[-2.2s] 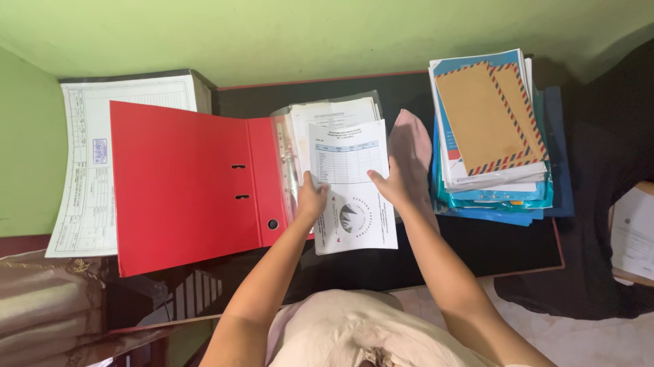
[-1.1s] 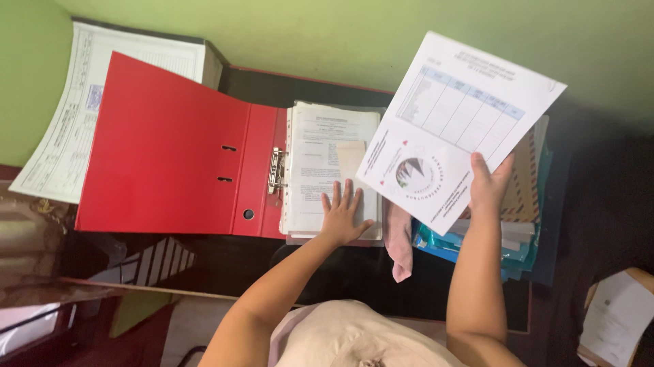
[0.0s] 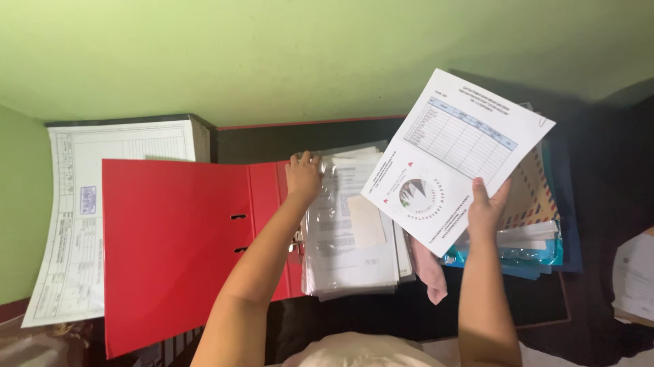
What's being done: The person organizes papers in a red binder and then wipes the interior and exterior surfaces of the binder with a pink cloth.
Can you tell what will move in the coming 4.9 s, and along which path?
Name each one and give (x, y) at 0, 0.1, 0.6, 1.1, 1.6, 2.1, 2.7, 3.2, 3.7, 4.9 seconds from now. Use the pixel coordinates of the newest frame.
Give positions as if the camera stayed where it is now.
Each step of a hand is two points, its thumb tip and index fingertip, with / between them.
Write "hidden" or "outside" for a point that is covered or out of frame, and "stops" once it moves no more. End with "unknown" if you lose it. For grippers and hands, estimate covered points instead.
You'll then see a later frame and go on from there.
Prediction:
clipped printed papers with table and round logo: (453, 161) (449, 157) (418, 156) (463, 144) (430, 167) (432, 134) (404, 199) (395, 217) (431, 200) (440, 138)
clear plastic sleeve with cream note: (350, 224) (352, 225) (352, 234) (353, 237) (364, 240) (369, 247) (412, 318) (412, 318) (412, 318) (372, 219)
left hand: (322, 176)/(317, 158) (324, 179)/(322, 161) (332, 186)/(333, 173) (330, 185)/(329, 178) (330, 186)/(336, 185) (348, 210)/(342, 203) (356, 216)/(351, 197) (393, 254)/(381, 224) (361, 217)/(361, 203) (338, 187)/(342, 186)
right hand: (478, 182)/(502, 168) (472, 177)/(496, 163) (442, 172)/(457, 160) (482, 172)/(508, 163) (459, 178)/(473, 163) (448, 162)/(463, 147) (435, 201)/(439, 187) (405, 221)/(408, 205) (435, 203)/(435, 195) (438, 149)/(445, 140)

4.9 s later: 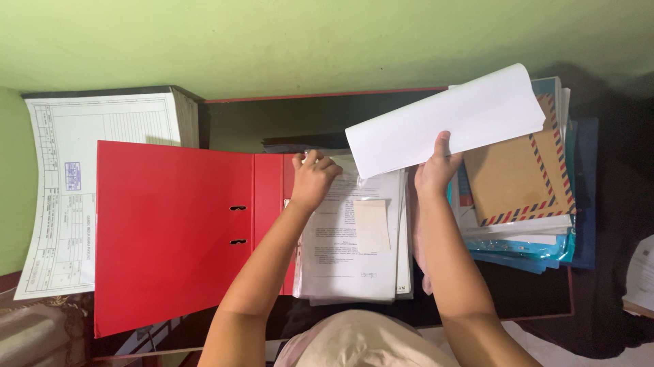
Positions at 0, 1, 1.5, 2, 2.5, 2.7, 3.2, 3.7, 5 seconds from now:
clipped printed papers with table and round logo: (447, 121) (433, 133) (377, 147) (379, 151) (384, 150) (393, 139) (390, 138) (391, 137) (392, 128)
clear plastic sleeve with cream note: (349, 230) (341, 241) (338, 255) (341, 261) (339, 264) (334, 261) (341, 256) (338, 251) (341, 242)
left hand: (333, 171)/(337, 171) (343, 192)/(347, 190) (339, 187)/(338, 183) (335, 195)/(335, 190) (338, 194)/(325, 188) (335, 196)/(322, 189) (325, 177)/(325, 158) (325, 169)/(329, 156) (325, 166)/(327, 168)
right hand: (444, 134)/(452, 123) (431, 146)/(438, 135) (398, 144)/(394, 142) (411, 156)/(423, 132) (418, 155)/(424, 142) (427, 161)/(437, 147) (426, 152)/(434, 140) (429, 153)/(434, 136) (418, 147)/(427, 129)

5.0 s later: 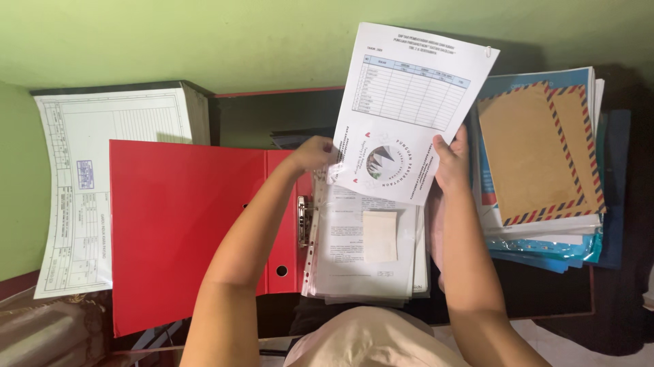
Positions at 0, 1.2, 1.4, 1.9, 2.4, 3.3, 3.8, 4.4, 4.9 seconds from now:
clipped printed papers with table and round logo: (408, 117) (410, 111) (406, 110) (393, 114) (402, 108) (391, 124) (401, 126) (408, 117) (415, 124)
left hand: (338, 157)/(339, 158) (340, 182)/(346, 158) (333, 194)/(331, 181) (337, 184)/(340, 178) (327, 149)/(319, 128) (338, 158)/(339, 155) (335, 173)/(320, 152) (334, 177)/(333, 172) (333, 165)/(338, 170)
right hand: (435, 136)/(445, 118) (438, 135)/(446, 114) (437, 133)/(445, 113) (427, 134)/(433, 115) (434, 131)/(439, 109) (417, 80)/(437, 49) (438, 57)/(438, 49) (447, 64)/(446, 47) (445, 61)/(441, 51)

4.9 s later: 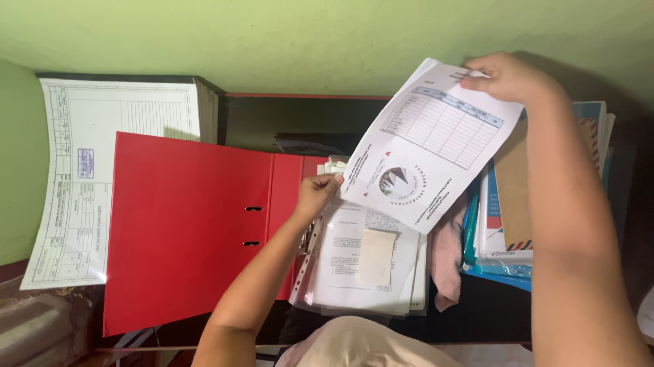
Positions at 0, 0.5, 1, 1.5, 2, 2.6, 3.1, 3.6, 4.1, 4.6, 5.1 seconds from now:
clipped printed papers with table and round logo: (427, 145) (419, 154) (419, 150) (410, 151) (424, 144) (415, 149) (419, 144) (396, 139) (387, 145) (383, 140) (379, 141)
left hand: (341, 178)/(345, 183) (345, 175)/(346, 169) (390, 197)/(389, 192) (398, 201)/(391, 196) (350, 167)/(341, 156) (339, 170)/(348, 175) (358, 181)/(358, 171) (359, 170)/(361, 167) (356, 155)/(356, 138) (354, 157)/(360, 130) (348, 156)/(355, 127)
right hand: (463, 86)/(459, 76) (446, 94)/(443, 93) (439, 94)/(441, 94) (421, 93)/(419, 88) (448, 82)/(445, 79) (437, 87)/(436, 86) (444, 86)/(443, 82) (448, 146)/(455, 138) (410, 206)/(412, 207) (404, 206)/(405, 206) (410, 218)/(398, 210)

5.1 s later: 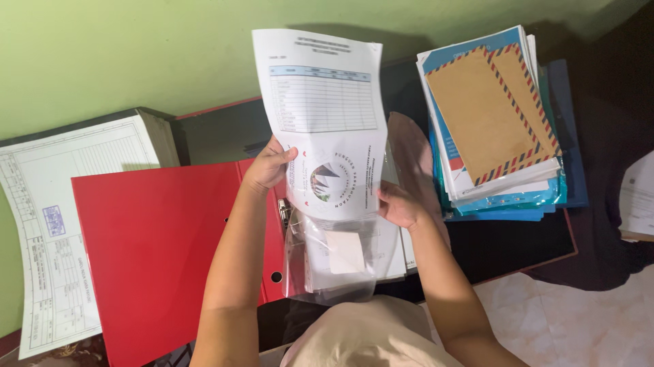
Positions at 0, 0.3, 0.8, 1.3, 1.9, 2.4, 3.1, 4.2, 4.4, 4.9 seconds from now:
clipped printed papers with table and round logo: (327, 126) (338, 126) (351, 142) (362, 129) (357, 128) (359, 122) (364, 120) (347, 133) (343, 140) (356, 163)
red lever-arch binder: (225, 226) (225, 226) (225, 226) (225, 226) (225, 226) (225, 226) (225, 226) (240, 240) (242, 259) (223, 271)
clear plastic sleeve with cream note: (333, 243) (345, 234) (351, 236) (349, 236) (348, 231) (348, 232) (349, 233) (251, 268) stops
left hand: (298, 150)/(299, 119) (305, 144)/(304, 116) (319, 146)/(315, 130) (329, 143)/(320, 118) (318, 122)/(318, 107) (321, 119)/(318, 99) (326, 130)/(323, 101) (238, 309)/(216, 330) (231, 308)/(222, 310) (177, 283)/(163, 282)
right hand: (380, 191)/(368, 187) (393, 174)/(386, 169) (391, 182)/(388, 169) (385, 181)/(391, 166) (385, 181)/(389, 164) (387, 178)/(383, 174) (394, 171)/(390, 165) (385, 130)/(388, 115) (380, 134)/(382, 122) (384, 183)/(389, 161)

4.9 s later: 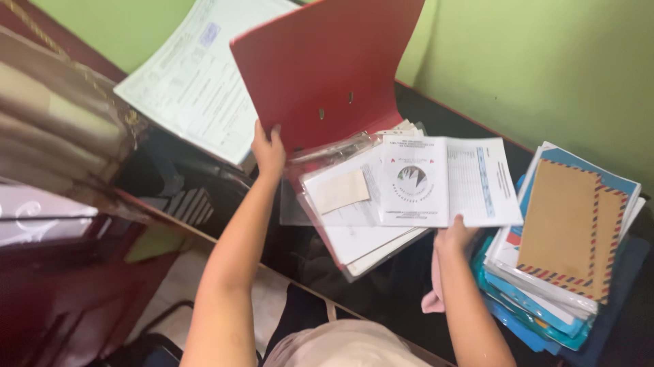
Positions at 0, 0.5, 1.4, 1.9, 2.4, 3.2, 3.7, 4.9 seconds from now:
clipped printed papers with table and round logo: (448, 181) (393, 223) (398, 210) (405, 213) (406, 203) (385, 265) (395, 288) (390, 301)
red lever-arch binder: (339, 133) (354, 114) (361, 111) (365, 110) (365, 117) (398, 170) (383, 166) (383, 166)
clear plastic sleeve with cream note: (345, 190) (345, 190) (345, 190) (345, 190) (345, 190) (345, 190) (316, 200) (316, 231)
left hand: (276, 125)/(268, 115) (291, 77)/(279, 56) (341, 91)/(326, 58) (309, 40)/(257, 23) (301, 19)/(309, 34) (419, 92)/(396, 60) (338, 254)/(337, 218) (325, 285)/(329, 297)
right hand: (455, 215)/(473, 203) (375, 262)/(386, 257) (430, 264)/(436, 248) (437, 255)/(437, 246) (432, 245)/(431, 236) (395, 314)/(394, 304) (416, 336)/(415, 325) (416, 354)/(412, 340)

